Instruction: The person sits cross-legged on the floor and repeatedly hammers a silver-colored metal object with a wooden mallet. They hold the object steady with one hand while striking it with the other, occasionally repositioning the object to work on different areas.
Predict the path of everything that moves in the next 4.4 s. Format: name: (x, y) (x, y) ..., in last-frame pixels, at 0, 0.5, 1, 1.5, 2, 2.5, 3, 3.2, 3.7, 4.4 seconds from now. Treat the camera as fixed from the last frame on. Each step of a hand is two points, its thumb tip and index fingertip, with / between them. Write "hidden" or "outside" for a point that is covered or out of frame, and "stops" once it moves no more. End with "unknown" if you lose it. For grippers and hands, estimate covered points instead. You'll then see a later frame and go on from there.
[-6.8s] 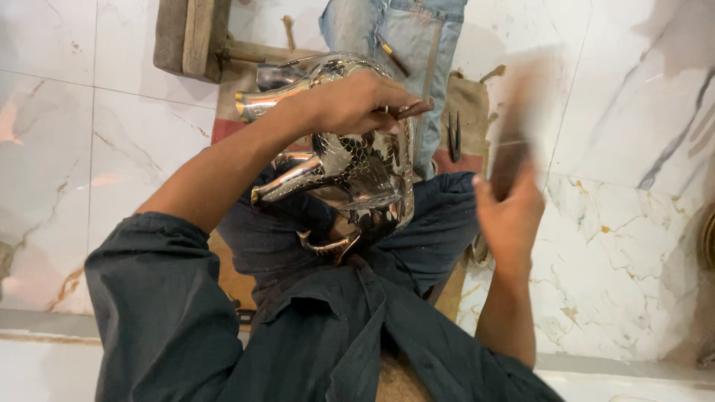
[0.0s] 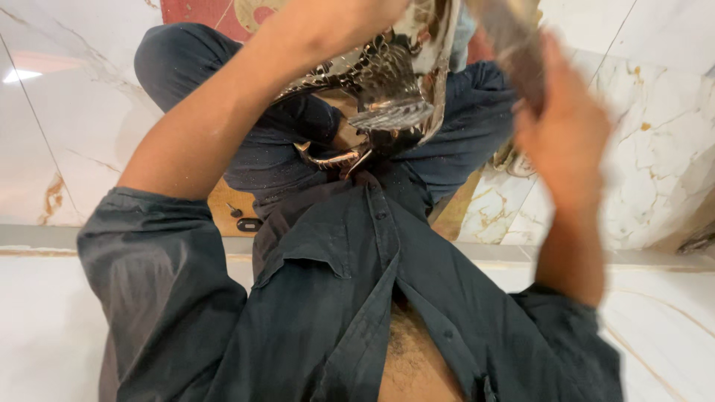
wooden mallet: (512, 45) hidden hidden hidden hidden outside (519, 77) (503, 55) outside (708, 13)
small metal chisel: hidden hidden hidden outside outside outside (492, 26) outside outside hidden

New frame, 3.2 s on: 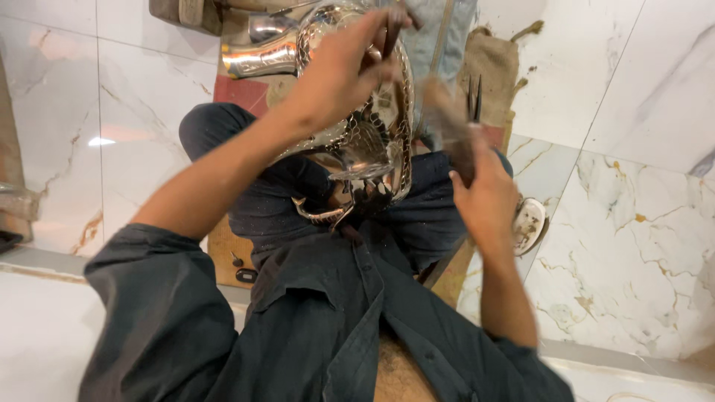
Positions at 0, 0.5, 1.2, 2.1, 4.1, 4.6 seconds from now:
wooden mallet: (456, 134) (511, 37) (522, 88) (471, 44) (459, 65) (519, 110)
small metal chisel: (391, 33) (368, 56) hidden (348, 67) (345, 77) (342, 77)
left hand: (401, 60)/(397, 5) (380, 78)/(373, 39) (359, 93)/(338, 78) (370, 79)/(357, 64) (367, 88)/(353, 73) (368, 87)/(349, 73)
right hand: (454, 172)/(490, 124) (504, 66)/(518, 10) (460, 65)/(407, 24) (493, 61)/(492, 19) (503, 56)/outside (493, 97)/(461, 34)

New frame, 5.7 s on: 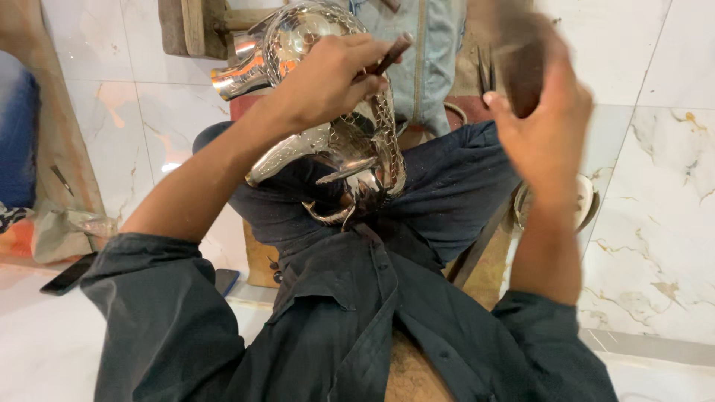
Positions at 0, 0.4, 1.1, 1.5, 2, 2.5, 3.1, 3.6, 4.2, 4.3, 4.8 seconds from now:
wooden mallet: (520, 61) (476, 139) (483, 127) (485, 126) outside outside (484, 100) (499, 15) (499, 21) (482, 8) (497, 58)
small metal chisel: (390, 56) (402, 45) (181, 78) (222, 58) (206, 15) (210, 48) (282, 59) (387, 39) (371, 46) (363, 56) (320, 76)
silver elephant figurine: (341, 117) (341, 117) (341, 117) (341, 117) (346, 91) (360, 85) (347, 96) stops
left hand: (384, 87)/(394, 58) (405, 69)/(427, 38) (194, 75)/(189, 67) (231, 52)/(227, 43) (225, 12)/(217, 4) (226, 44)/(220, 35) (317, 74)/(284, 46) (392, 71)/(400, 18) (377, 66)/(375, 29) (378, 70)/(367, 47) (370, 83)/(345, 64)
right hand: (489, 102)/(533, 37) (454, 180)/(495, 141) (461, 170)/(501, 137) (463, 169)/(502, 138) (469, 50)/outside (388, 16)/outside (452, 142)/(479, 121) (504, 75)/(541, 6) (547, 39)/outside (517, 37)/outside (492, 24)/(408, 0)

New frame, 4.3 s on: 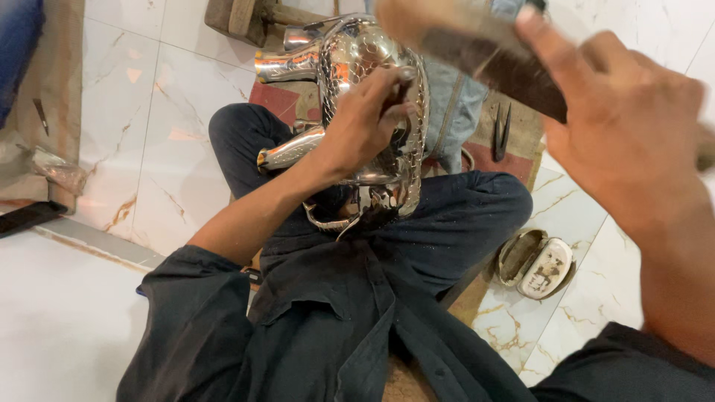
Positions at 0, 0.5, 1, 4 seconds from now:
wooden mallet: (525, 76) (536, 121) (527, 97) (590, 161)
small metal chisel: (400, 87) (355, 93) (313, 99) hidden
left hand: (410, 103)/(407, 80) (399, 112)/(382, 89) (342, 112)/(325, 92) (430, 119)/(434, 113)
right hand: (546, 109)/(532, 29) (537, 91)/(474, 50) (501, 153)/(553, 104) (549, 180)/(594, 140)

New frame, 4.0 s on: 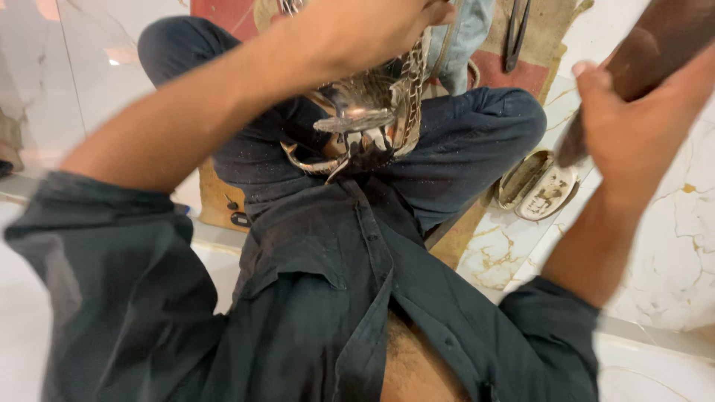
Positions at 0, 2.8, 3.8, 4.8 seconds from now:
wooden mallet: (648, 61) (614, 52) (513, 125) (603, 52)
small metal chisel: hidden (437, 12) (485, 65) (433, 8)
left hand: (439, 17)/(444, 6) (444, 25)/(435, 11) (446, 59)/(468, 63) (423, 39)/outside
right hand: (585, 90)/(664, 30) (609, 97)/(664, 48) (464, 159)/(532, 148) (610, 110)/(666, 14)

